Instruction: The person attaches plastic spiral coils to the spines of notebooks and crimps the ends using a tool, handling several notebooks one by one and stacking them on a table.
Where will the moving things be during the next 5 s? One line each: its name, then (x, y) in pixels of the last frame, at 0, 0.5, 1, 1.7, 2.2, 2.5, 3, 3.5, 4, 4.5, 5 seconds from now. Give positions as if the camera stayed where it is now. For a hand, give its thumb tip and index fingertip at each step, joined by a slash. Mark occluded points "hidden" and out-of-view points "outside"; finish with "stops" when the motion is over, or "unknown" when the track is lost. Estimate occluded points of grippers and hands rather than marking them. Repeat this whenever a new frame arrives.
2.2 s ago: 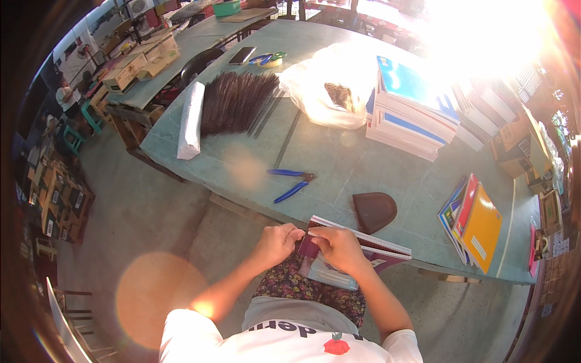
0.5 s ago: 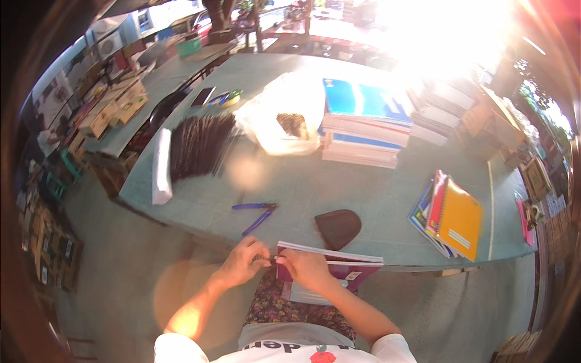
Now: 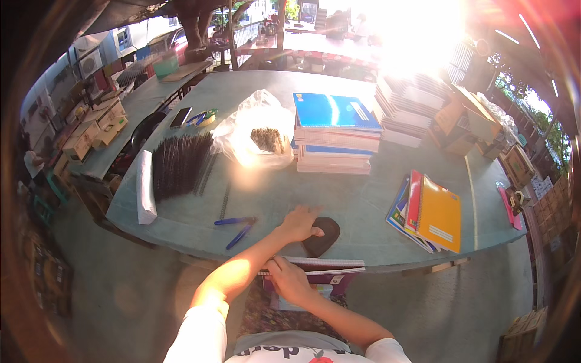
dark brown rounded pad: (321, 235) (266, 288) (272, 284) (279, 267) (286, 265) (291, 263) (304, 265) (323, 276) (330, 287) (340, 286) (344, 295)
black spiral coil: (238, 270) (230, 259) (234, 259) (247, 257) (254, 259) (257, 261) (270, 260) (280, 263) (286, 265) (295, 266) (302, 268)
left hand: (318, 231)/(313, 210) (251, 280)/(256, 267) (261, 277)/(265, 266) (273, 272)/(280, 262) (281, 274)/(290, 263) (288, 269)/(295, 257) (300, 272)/(309, 261) (312, 276)/(323, 265) (319, 276)/(329, 266) (332, 275)/(345, 266) (344, 278)/(353, 269)
right hand: (262, 277)/(266, 271) (310, 271)/(314, 268) (313, 272)/(316, 269) (314, 274)/(315, 271) (311, 275)/(312, 271) (331, 275)/(333, 271) (343, 276)/(340, 273) (343, 274)/(339, 272) (343, 274)/(338, 272) (360, 266)/(343, 271) (363, 266)/(343, 268)

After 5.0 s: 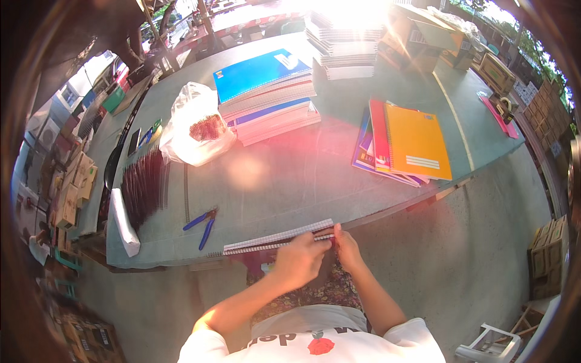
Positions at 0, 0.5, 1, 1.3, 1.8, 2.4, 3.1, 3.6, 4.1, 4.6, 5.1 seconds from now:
blue-handled pliers: (204, 224) (204, 224) (204, 224) (204, 224) (204, 224) (204, 224) (204, 224) (212, 225) (218, 265) (227, 269) (226, 272)
dark brown rounded pad: (322, 262) (263, 207) stops
black spiral coil: (269, 247) (271, 249) (273, 251) (272, 249) (271, 245) (272, 248) (270, 249) (278, 243) (281, 243) stops
left hand: (315, 245)/(320, 232) (297, 249)/(294, 242) (307, 255)/(305, 243) (326, 251)/(325, 244) (329, 246)/(328, 240) (324, 252)/(326, 246) (322, 251)/(321, 243) (213, 244)/(207, 216) (221, 273)/(219, 263) (233, 278)/(234, 270) (232, 281)/(229, 274)
right hand: (336, 224)/(318, 231) (320, 243)/(315, 239) (321, 247)/(318, 242) (322, 249)/(319, 248) (325, 246)/(323, 244) (325, 248)/(325, 247) (318, 249)/(320, 246) (331, 240)/(330, 232) (235, 258)/(234, 251) (237, 258)/(223, 254) (237, 262)/(224, 262)

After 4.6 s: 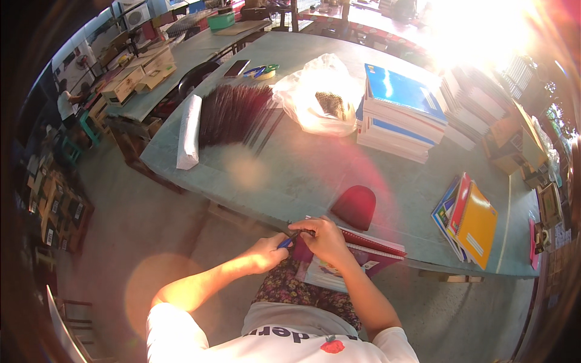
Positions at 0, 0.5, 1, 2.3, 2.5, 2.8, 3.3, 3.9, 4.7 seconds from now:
purple notebook: (350, 257) (351, 260) (353, 263) (351, 263) (352, 263) (353, 264) (354, 264) (370, 247) (472, 226)
blue-handled pliers: (287, 241) (285, 244) (285, 248) (282, 250) (282, 260) (286, 264) (293, 226) (295, 157) (282, 183)
black spiral coil: (350, 247) (350, 250) (351, 252) (352, 253) (354, 255) (353, 255) (355, 259) (387, 235) (458, 211)
left hand: (286, 253)/(287, 245) (285, 255)/(281, 246) (284, 258)/(284, 250) (279, 261)/(276, 254) (287, 268)/(292, 268) (294, 262)/(298, 264) (301, 238)/(299, 230) (289, 165)/(287, 154) (240, 140)/(237, 140)
right hand: (304, 236)/(293, 226) (302, 240)/(290, 234) (298, 243)/(288, 237) (300, 246)/(294, 235) (302, 245)/(303, 234) (303, 243)/(306, 237) (302, 249)/(301, 242) (398, 260)/(400, 259) (472, 240)/(477, 236)

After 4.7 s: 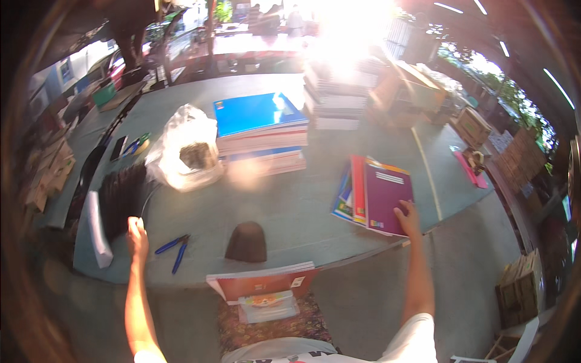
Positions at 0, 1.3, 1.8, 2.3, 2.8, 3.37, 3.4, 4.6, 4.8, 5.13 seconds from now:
reddish-brown notebook: (263, 283) (255, 288) (266, 289) (255, 283) (252, 286) (255, 288) stops
black spiral coil: (143, 207) (213, 289) (214, 292) (201, 281) (188, 289) (177, 283) (177, 285) (174, 285) (178, 284) (180, 291)
left hand: (139, 220)/(137, 221) (228, 291)/(220, 282) (232, 293)/(228, 289) (218, 282)/(210, 277) (227, 288)/(210, 269) (198, 288)/(203, 284) (197, 288)/(201, 284) (206, 288)/(201, 281) (208, 291)/(205, 286) (211, 298)/(208, 296)
right hand: (397, 211)/(401, 204) (268, 284)/(277, 278) (269, 310)/(263, 302) (270, 309)/(257, 300) (298, 257)/(305, 250) (231, 285)/(221, 275) (231, 288)/(221, 278) (219, 287)/(212, 279) (225, 289)/(215, 281) (223, 292)/(219, 286)

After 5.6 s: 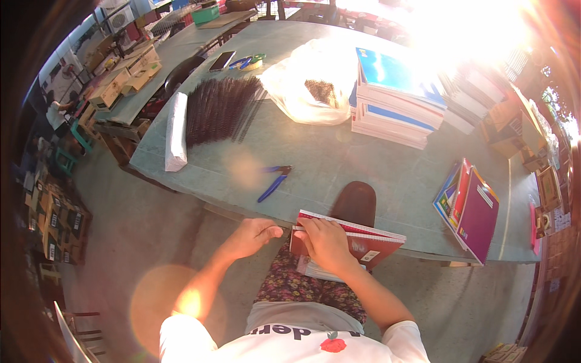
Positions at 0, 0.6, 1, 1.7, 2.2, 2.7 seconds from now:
dark brown rounded pad: (355, 203) (355, 203) (357, 195) (296, 245) (304, 258) (315, 248)
black spiral coil: (256, 219) (258, 219) (259, 222) (261, 218) (257, 221) (273, 211)
left hand: (282, 234)/(277, 232) (286, 210)/(283, 209) (357, 186)/(354, 165) (283, 234)/(289, 223) (294, 243)/(302, 235) (303, 239)/(312, 230)
right hand: (298, 234)/(301, 227) (293, 229)/(298, 220) (299, 230)/(302, 225) (342, 241)/(345, 239) (338, 243)/(340, 240) (337, 240)/(341, 236)

